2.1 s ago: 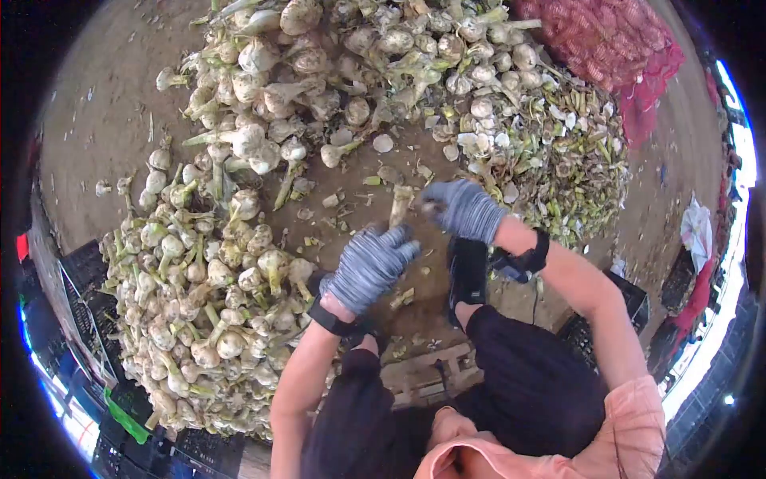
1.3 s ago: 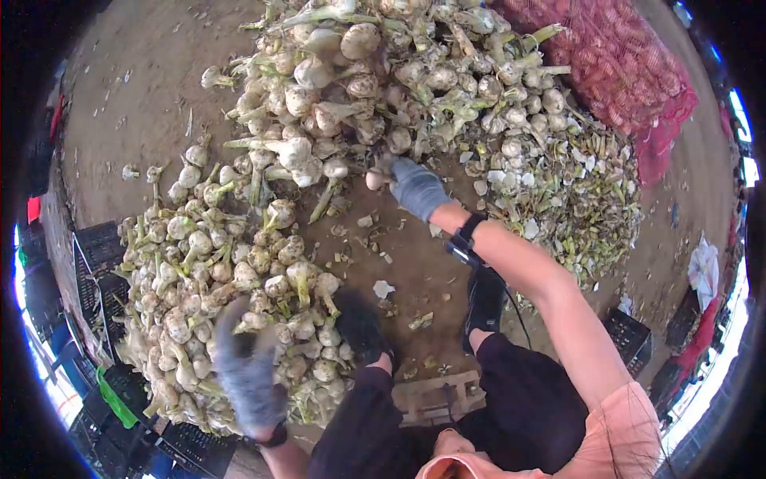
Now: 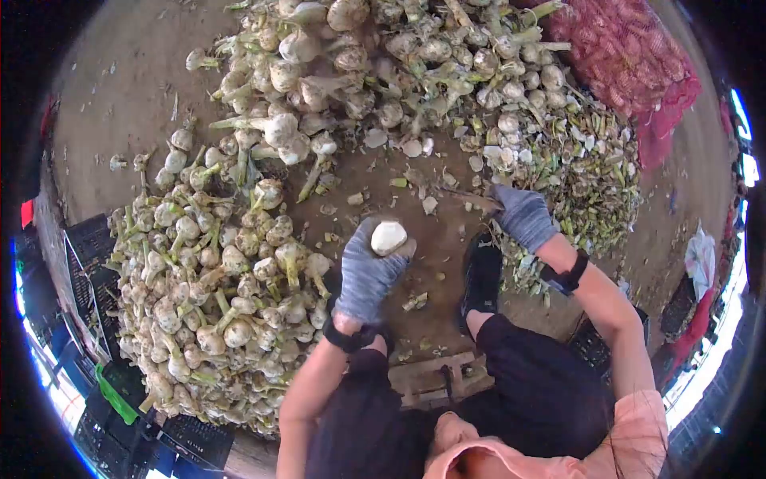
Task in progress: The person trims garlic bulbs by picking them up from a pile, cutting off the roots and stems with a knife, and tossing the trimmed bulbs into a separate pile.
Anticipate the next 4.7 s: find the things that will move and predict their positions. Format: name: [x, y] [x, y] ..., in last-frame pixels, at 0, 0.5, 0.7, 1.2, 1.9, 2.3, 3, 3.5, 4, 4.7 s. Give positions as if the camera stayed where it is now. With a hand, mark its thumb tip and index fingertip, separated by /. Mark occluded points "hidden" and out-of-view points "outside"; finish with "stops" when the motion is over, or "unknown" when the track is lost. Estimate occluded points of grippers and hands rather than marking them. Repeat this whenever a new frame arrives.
knife: [469, 198] [441, 214] [441, 187] [382, 115] [390, 247] [455, 202] [455, 215] [436, 196] [438, 190] [407, 243]
small garlic bulb: [388, 237] [409, 232] [338, 266] hidden hidden hidden hidden hidden hidden hidden
garlic bulb: [389, 114] [389, 114] [389, 114] [394, 134] [380, 229] [391, 249] [392, 241] hidden hidden hidden
white garlic bulb with long stem: [280, 129] [280, 129] [280, 129] [280, 129] [280, 129] [280, 129] [280, 129] [280, 129] [292, 136] [405, 223]
left hand: [416, 244]/[400, 226] [430, 264]/[420, 253] [350, 268]/[339, 265] [307, 302]/[258, 257] [403, 251]/[388, 224] [420, 259]/[404, 236] [397, 266]/[418, 250] [177, 350]/[140, 332] [298, 148]/[292, 113] [427, 250]/[405, 214]
right hand: [487, 203]/[486, 194] [452, 227]/[454, 220] [453, 201]/[456, 190] [395, 143]/[396, 115] [433, 232]/[418, 214] [475, 209]/[471, 196] [472, 227]/[475, 219] [465, 214]/[469, 205] [461, 216]/[465, 203] [450, 229]/[439, 209]

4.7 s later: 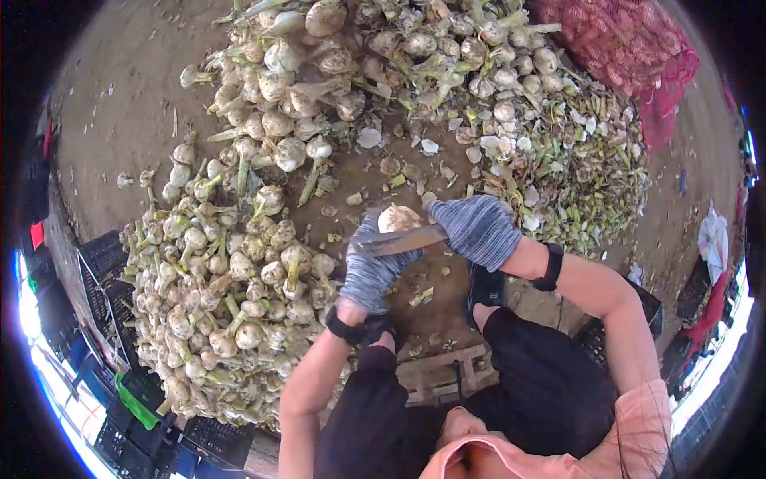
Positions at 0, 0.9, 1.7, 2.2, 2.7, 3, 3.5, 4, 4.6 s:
knife: [401, 241] [455, 194] [440, 175] [440, 176] [434, 182] [414, 224] [408, 236] [479, 182] [465, 204]
white garlic bulb with long stem: [399, 222] [404, 237] hidden hidden hidden hidden hidden hidden hidden
large garlic bulb: [290, 153] [290, 153] [290, 153] [291, 153] [374, 200] [391, 210] [399, 220] [410, 235] [405, 238]
left hand: [422, 247]/[397, 212] [439, 255]/[419, 232] [184, 362]/[160, 358] [301, 165]/[279, 147] [402, 223]/[365, 175] [412, 237]/[389, 189] [428, 249]/[413, 217] [441, 261]/[417, 219] [419, 270]/[419, 258]
right hand: [444, 224]/[432, 205] [464, 219]/[468, 207] [457, 195]/[460, 190] [457, 201]/[463, 192] [449, 209]/[458, 201] [449, 223]/[445, 204] [453, 219]/[445, 205] [508, 193]/[505, 180] [479, 219]/[480, 212]

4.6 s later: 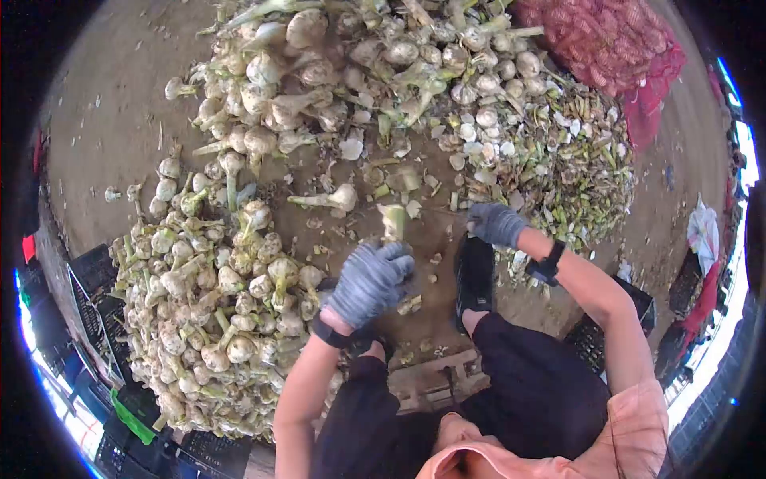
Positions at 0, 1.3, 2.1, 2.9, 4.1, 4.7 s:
knife: [450, 212] [372, 266] [415, 218] outside [383, 250] [456, 204]
small garlic bulb with green stem: [343, 198] [371, 249] [387, 257] hidden hidden hidden
garlic bulb: hidden hidden hidden [419, 21] [381, 232] [387, 242]
left hand: [405, 280]/[405, 269] [393, 268]/[378, 241] [420, 282]/[404, 274] [172, 384]/[144, 373] [403, 257]/[390, 225] [412, 254]/[387, 225]
right hand: [464, 226]/[465, 219] [417, 254]/[406, 231] [429, 234]/[432, 222] [414, 21]/[428, 17] [429, 234]/[415, 215] [459, 217]/[460, 202]

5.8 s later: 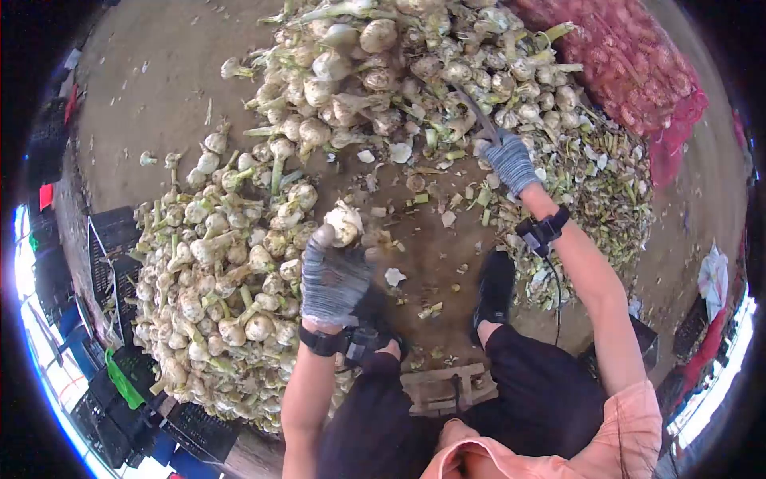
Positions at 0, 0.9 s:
knife: [476, 114] [451, 87]
left hand: [331, 226]/[350, 216] [200, 309]/[216, 277]
right hand: [477, 147]/[482, 143] [447, 101]/[459, 98]

